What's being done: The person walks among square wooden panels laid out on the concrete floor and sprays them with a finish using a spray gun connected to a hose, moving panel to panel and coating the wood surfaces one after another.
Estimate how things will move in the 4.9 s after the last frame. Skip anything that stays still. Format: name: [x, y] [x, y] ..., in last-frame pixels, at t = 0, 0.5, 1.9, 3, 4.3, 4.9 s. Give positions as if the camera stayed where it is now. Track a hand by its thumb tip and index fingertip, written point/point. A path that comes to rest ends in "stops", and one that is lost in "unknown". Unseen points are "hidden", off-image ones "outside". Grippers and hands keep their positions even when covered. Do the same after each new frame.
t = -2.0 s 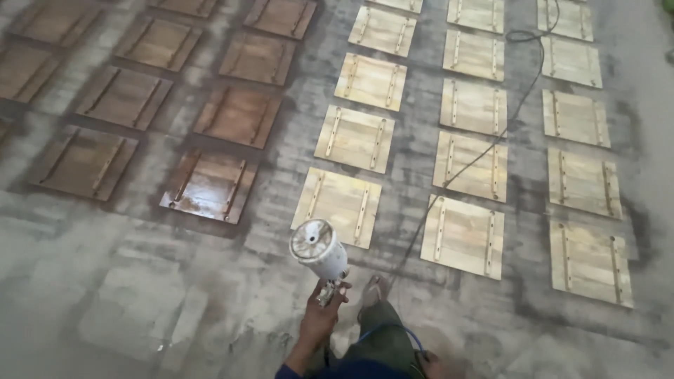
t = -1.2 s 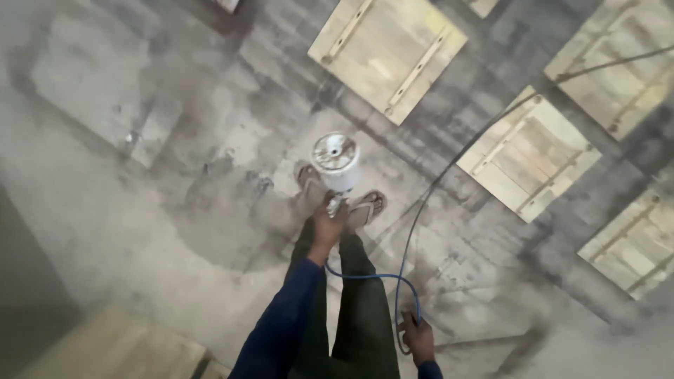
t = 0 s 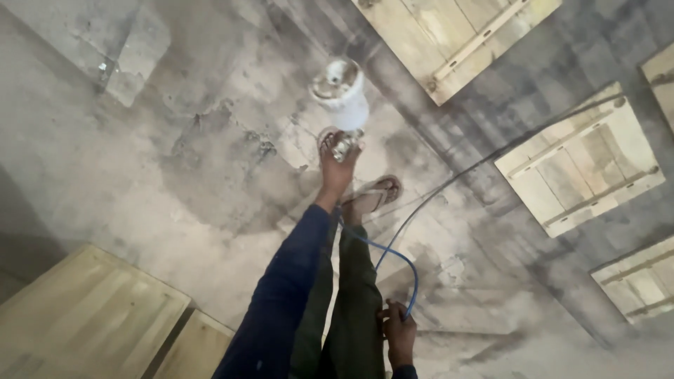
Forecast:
spray gun with white cup: [342, 105] [261, 84] [348, 96] [311, 22] [427, 69] [389, 12]
blue air hose: [405, 259] [391, 226] [405, 238] [390, 196] [455, 213] [444, 188]
left hand: [359, 147]/[345, 133] [304, 118]/[295, 110] [362, 138]/[354, 127] [335, 73]/[328, 71] [425, 115]/[412, 104] [404, 62]/[394, 56]
right hand: [392, 304]/[386, 301] [382, 283]/[377, 283] [404, 274]/[386, 277] [401, 246]/[382, 251] [461, 244]/[434, 249] [451, 233]/[426, 240]

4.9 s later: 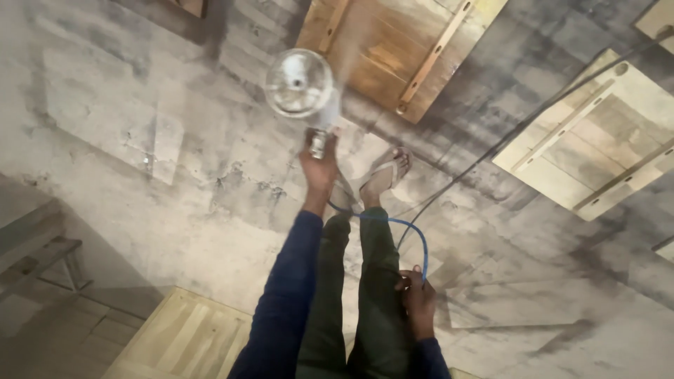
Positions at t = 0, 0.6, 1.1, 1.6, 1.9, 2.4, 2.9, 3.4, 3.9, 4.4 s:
spray gun with white cup: [309, 100] [289, 78] [369, 91] [329, 61] [373, 64] [330, 35] [330, 9] [388, 23] outside [285, 58]
blue air hose: [409, 224] [404, 214] [437, 225] [417, 204] [435, 212] [413, 192] [410, 189] [427, 194] [405, 182] [433, 204]
left hand: [333, 135]/[325, 131] [319, 114]/[310, 105] [384, 136]/[377, 126] [349, 104]/[342, 95] [386, 111]/[379, 103] [350, 79]/[343, 70] [354, 66]/[348, 55] [394, 73]/[387, 60] [347, 54]/[341, 44] [320, 97]/[313, 91]
right hand: [417, 269]/[401, 274] [422, 262]/[407, 270] [446, 260]/[423, 267] [426, 248]/[407, 256] [441, 247]/[418, 251] [418, 239]/[398, 247] [422, 238]/[399, 245] [424, 238]/[401, 245] [419, 234]/[397, 241] [474, 262]/[473, 269]

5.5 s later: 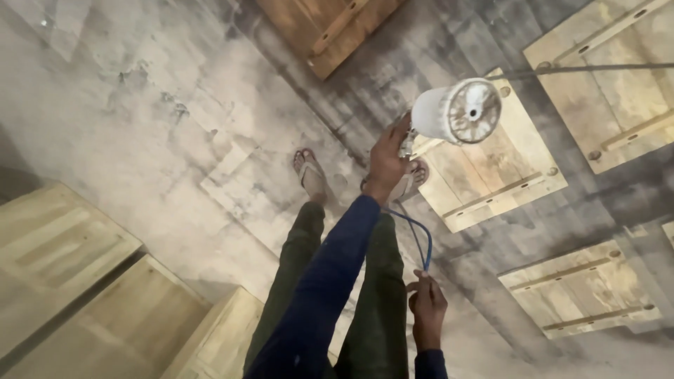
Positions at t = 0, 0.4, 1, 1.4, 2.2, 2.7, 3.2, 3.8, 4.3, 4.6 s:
spray gun with white cup: [445, 116] [342, 158] [435, 83] [341, 131] [213, 58] outside outside outside outside outside
blue air hose: [423, 227] [400, 246] [424, 210] [397, 229] [286, 200] [169, 115] [181, 10] [160, 99] [260, 124] [218, 87]
left hand: [407, 155]/[405, 118] [338, 188]/[330, 172] [391, 130]/[391, 96] [333, 171]/[322, 148] [207, 115]/[204, 93] outside outside [85, 14]/outside outside outside
right hand: [424, 278]/[414, 273] [417, 281]/[408, 281] [423, 261]/[414, 258] [416, 270]/[408, 269] [315, 234]/[325, 234] [208, 144]/[215, 138] [167, 72]/[181, 81] [184, 134]/[190, 140] [238, 186]/[241, 183] [215, 135]/[220, 139]

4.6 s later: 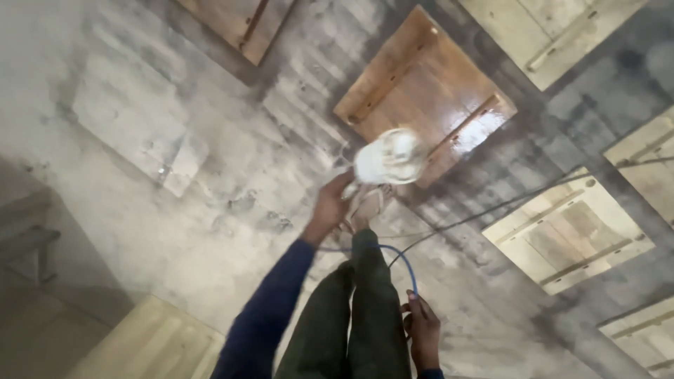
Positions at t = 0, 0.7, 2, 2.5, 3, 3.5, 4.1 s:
spray gun with white cup: [382, 163] outside outside outside outside hidden outside
blue air hose: [396, 249] [321, 199] [299, 182] [275, 168] [421, 58] outside outside
left hand: [354, 191]/[353, 169] [291, 31]/[289, 20] outside outside outside unknown
right hand: [416, 297]/[408, 293] [333, 274]/[332, 278] [277, 255]/[279, 252] [370, 304]/[374, 300] [547, 224]/[565, 218] outside outside

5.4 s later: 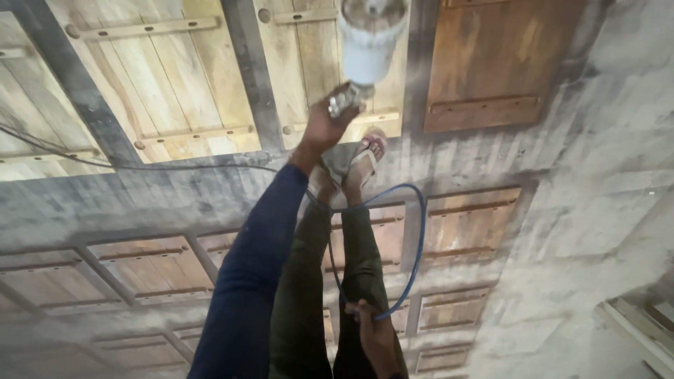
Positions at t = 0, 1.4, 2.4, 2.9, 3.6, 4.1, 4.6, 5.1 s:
spray gun with white cup: [365, 55] [382, 143] [113, 114] [50, 38] [128, 85] [124, 79] [142, 67] [212, 132]
blue air hose: [419, 195] [400, 207] [250, 202] [200, 191] [188, 204] [192, 200] [206, 204] [216, 224]
left hand: [360, 109]/[349, 85] [356, 186]/[352, 161] [123, 171]/[116, 148] [68, 75]/[58, 48] [122, 136]/[119, 114] [113, 128]/[108, 101] [132, 114]/[124, 83] [177, 167]/[173, 140]
right hand: [361, 304]/[351, 308] [378, 294]/[366, 297] [252, 332]/[249, 337] [144, 347]/[162, 343] [166, 276]/[172, 262] [169, 291]/[167, 278] [186, 281]/[177, 269] [196, 286]/[193, 272]

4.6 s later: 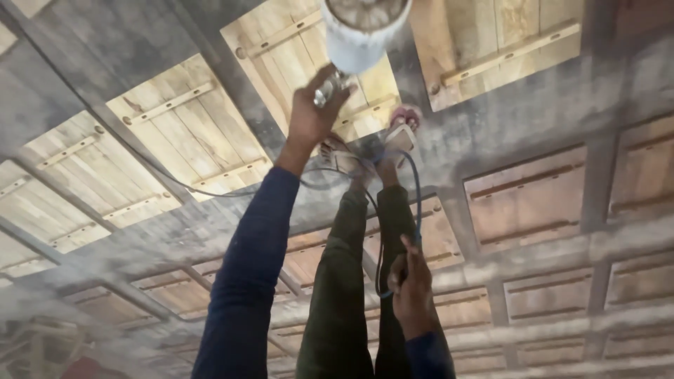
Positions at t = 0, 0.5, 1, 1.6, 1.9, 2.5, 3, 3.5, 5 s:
spray gun with white cup: [355, 40] [408, 95] [372, 7] [421, 26] outside outside [501, 59] outside outside
blue air hose: [414, 171] [425, 191] [432, 157] [442, 172] [453, 164] [457, 164] [462, 184] [474, 158] [487, 150]
left hand: [349, 91]/[338, 63] [382, 139]/[371, 114] [381, 61]/[367, 41] [412, 91]/[400, 68] [422, 48]/[409, 33] [448, 58]/[439, 44] [475, 110]/[468, 87] [503, 7]/outside outside
right hand: [416, 250]/[399, 240] [425, 254]/[411, 242] [421, 258]/[408, 254] [435, 254]/[423, 261] [441, 252]/[424, 250] [441, 250]/[423, 249] [449, 247]/[431, 245] [451, 248]/[434, 244] [458, 244]/[441, 239]

